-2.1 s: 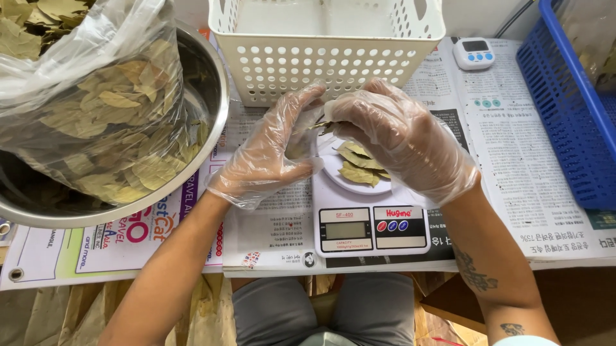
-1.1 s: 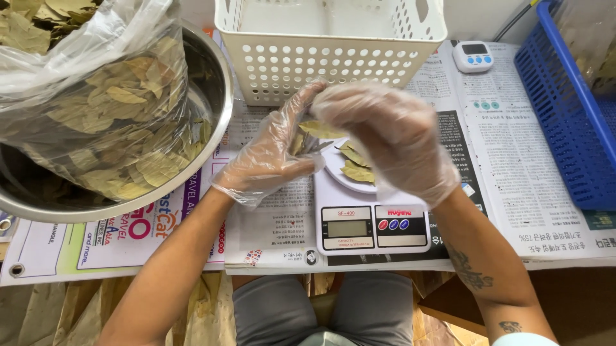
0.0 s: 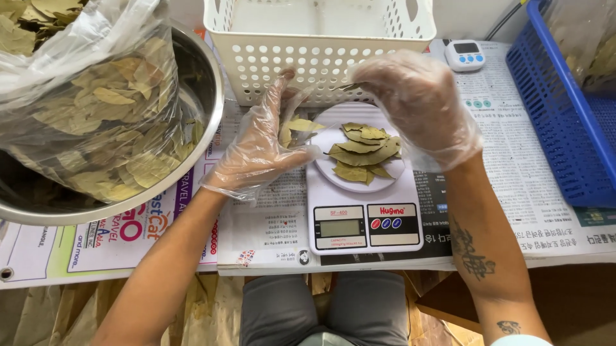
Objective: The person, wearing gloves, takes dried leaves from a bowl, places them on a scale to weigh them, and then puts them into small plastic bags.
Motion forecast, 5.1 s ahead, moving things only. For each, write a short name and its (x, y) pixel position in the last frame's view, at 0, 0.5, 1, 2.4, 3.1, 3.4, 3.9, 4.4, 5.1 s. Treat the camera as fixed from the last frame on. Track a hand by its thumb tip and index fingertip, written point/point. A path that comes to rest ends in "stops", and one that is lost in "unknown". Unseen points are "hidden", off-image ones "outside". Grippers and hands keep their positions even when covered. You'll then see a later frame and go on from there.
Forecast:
small clear plastic bag of bay leaves: (296, 129) (301, 131) (301, 127) (307, 129) (322, 115) (325, 129) (324, 127) (316, 131) (319, 128)
left hand: (320, 151)/(292, 64) (323, 154)/(296, 68) (329, 156)/(298, 68) (312, 131)/(301, 80) (309, 133)/(309, 95) (305, 119)/(323, 110) (304, 117)/(324, 103) (313, 131)/(322, 102) (324, 163)/(334, 110)
right hand: (354, 81)/(350, 77) (344, 106)/(320, 103) (321, 109)/(324, 114) (327, 137)/(321, 124) (358, 76)/(360, 76) (344, 101)/(340, 95) (356, 90)/(346, 91) (343, 124)/(337, 106) (345, 80)/(359, 77)

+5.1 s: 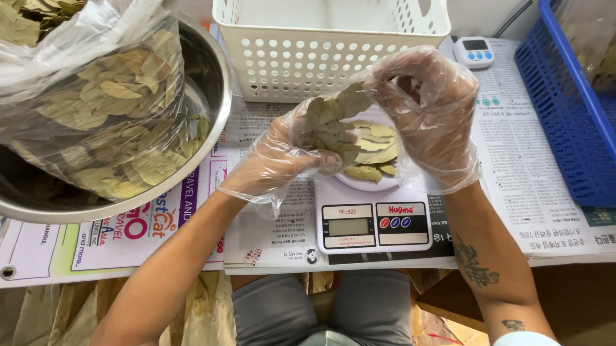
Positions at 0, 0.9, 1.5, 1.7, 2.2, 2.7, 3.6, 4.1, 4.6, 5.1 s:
small clear plastic bag of bay leaves: (333, 125) (310, 101) (314, 105) (313, 105) (314, 106) (317, 106) (322, 115) (328, 128) (329, 127) (337, 131)
bunch of large dried bay leaves: (375, 150) (380, 145) (381, 128) (376, 123) (397, 65) (418, 60) (367, 94) (341, 127) (338, 130) (347, 140)
left hand: (337, 161)/(348, 107) (305, 98)/(315, 81) (307, 100)/(314, 83) (305, 101)/(308, 83) (305, 100)/(312, 79) (309, 100)/(317, 84) (301, 107)/(308, 111) (306, 102)/(317, 119) (303, 104)/(319, 95) (307, 107)/(329, 100)
right hand: (361, 76)/(376, 73) (396, 172)/(361, 134) (390, 125)/(366, 118) (388, 117)/(367, 110) (406, 73)/(408, 47) (433, 46)/(438, 38) (382, 95)/(385, 75) (356, 120)/(364, 114) (380, 101)/(374, 90) (381, 83)/(384, 93)

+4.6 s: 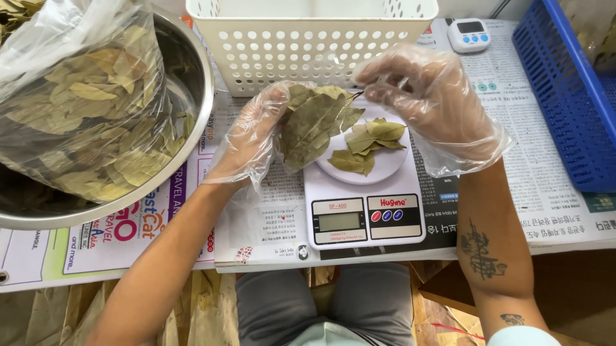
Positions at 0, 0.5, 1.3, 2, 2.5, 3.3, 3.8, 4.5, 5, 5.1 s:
bunch of large dried bay leaves: (316, 125) (326, 134) (325, 138) (322, 139) (323, 137) (314, 133) (319, 127) stops
left hand: (284, 98)/(303, 87) (288, 101)/(313, 92) (306, 112)/(315, 89) (301, 107)/(320, 94) (296, 108)/(318, 95) (293, 109)/(306, 109) (291, 107)/(308, 98) (289, 110)/(303, 108) (289, 107)/(313, 101) (288, 100)/(323, 86)
right hand: (364, 92)/(357, 80) (365, 73)/(368, 83) (347, 102)/(351, 103) (351, 118)/(355, 114) (351, 129)/(345, 109) (334, 109)/(346, 112) (342, 122)/(334, 101) (343, 114)/(337, 101) (339, 106)/(347, 102) (337, 102)/(358, 98)

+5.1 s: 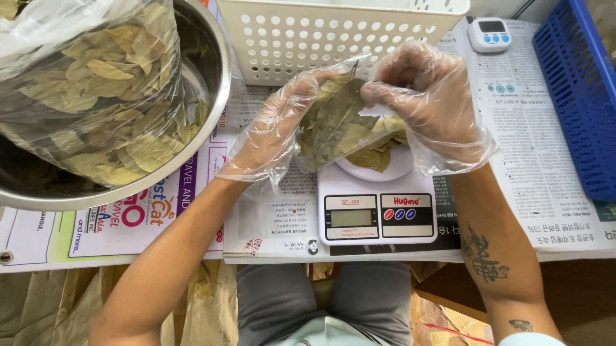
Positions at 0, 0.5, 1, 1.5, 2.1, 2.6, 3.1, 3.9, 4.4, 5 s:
small clear plastic bag of bay leaves: (335, 119) (336, 125) (334, 123) (331, 113) (330, 117) (328, 113) (319, 112) (323, 110) (326, 112) (290, 86)
bunch of large dried bay leaves: (337, 119) (336, 126) (333, 125) (341, 114) (336, 116) (347, 103) (374, 67) (402, 31) (350, 82) (375, 87)
left hand: (311, 87)/(345, 76) (315, 97)/(350, 70) (312, 85)/(349, 67) (340, 117)/(340, 69) (308, 86)/(332, 64) (305, 87)/(330, 66) (297, 82)/(318, 65) (291, 75)/(319, 57) (302, 79)/(324, 62) (241, 44)/(284, 37)
right hand: (358, 93)/(379, 90) (351, 101)/(356, 96) (356, 89)/(358, 101) (362, 87)/(362, 73) (360, 116)/(363, 114) (364, 101)/(371, 85) (399, 59)/(399, 59) (420, 36)/(428, 39) (366, 92)/(365, 59) (403, 90)/(391, 76)

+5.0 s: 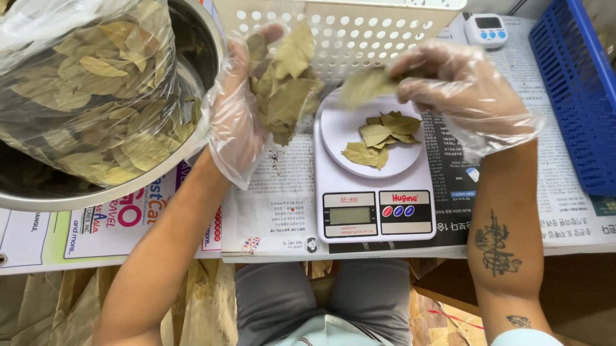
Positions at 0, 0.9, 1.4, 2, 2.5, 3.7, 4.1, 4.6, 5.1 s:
small clear plastic bag of bay leaves: (287, 85) (280, 76) (291, 80) (309, 96) (318, 110) (333, 95) (358, 69) (349, 84) (350, 76)
bunch of large dried bay leaves: (373, 85) (383, 122) stops
left hand: (236, 42)/(279, 34) (226, 38)/(274, 19) (235, 40)/(286, 30) (260, 55)/(307, 50) (290, 76)/(327, 53) (350, 135)/(333, 48) (331, 97)/(324, 76) (335, 121)/(335, 103) (328, 103)/(331, 77)
right hand: (401, 88)/(389, 73) (290, 77)/(306, 87) (354, 86)/(351, 85) (378, 59)/(379, 60) (321, 89)/(326, 88) (349, 103)/(349, 91) (395, 59)/(392, 61) (364, 113)/(355, 66) (385, 115)/(353, 83)

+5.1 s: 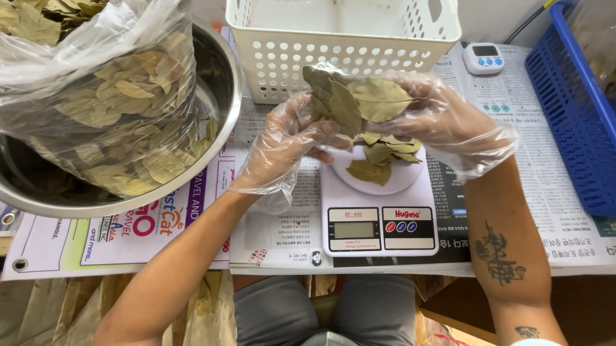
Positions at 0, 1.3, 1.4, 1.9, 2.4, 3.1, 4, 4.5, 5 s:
small clear plastic bag of bay leaves: (356, 102) (361, 106) (361, 102) (356, 115) (348, 120) (354, 129) (351, 111) (338, 120) (342, 132)
left hand: (336, 126)/(339, 102) (323, 118)/(328, 100) (320, 115)/(326, 94) (331, 123)/(335, 93) (345, 144)/(353, 113) (331, 124)/(342, 109) (339, 132)/(349, 105) (347, 143)/(348, 122) (350, 156)/(355, 111)
right hand: (389, 137)/(359, 108) (407, 91)/(385, 93) (415, 80)/(392, 85) (378, 121)/(354, 94) (352, 131)/(347, 115) (359, 136)/(354, 134) (380, 123)/(356, 108) (354, 118)/(350, 126) (362, 126)/(331, 117)

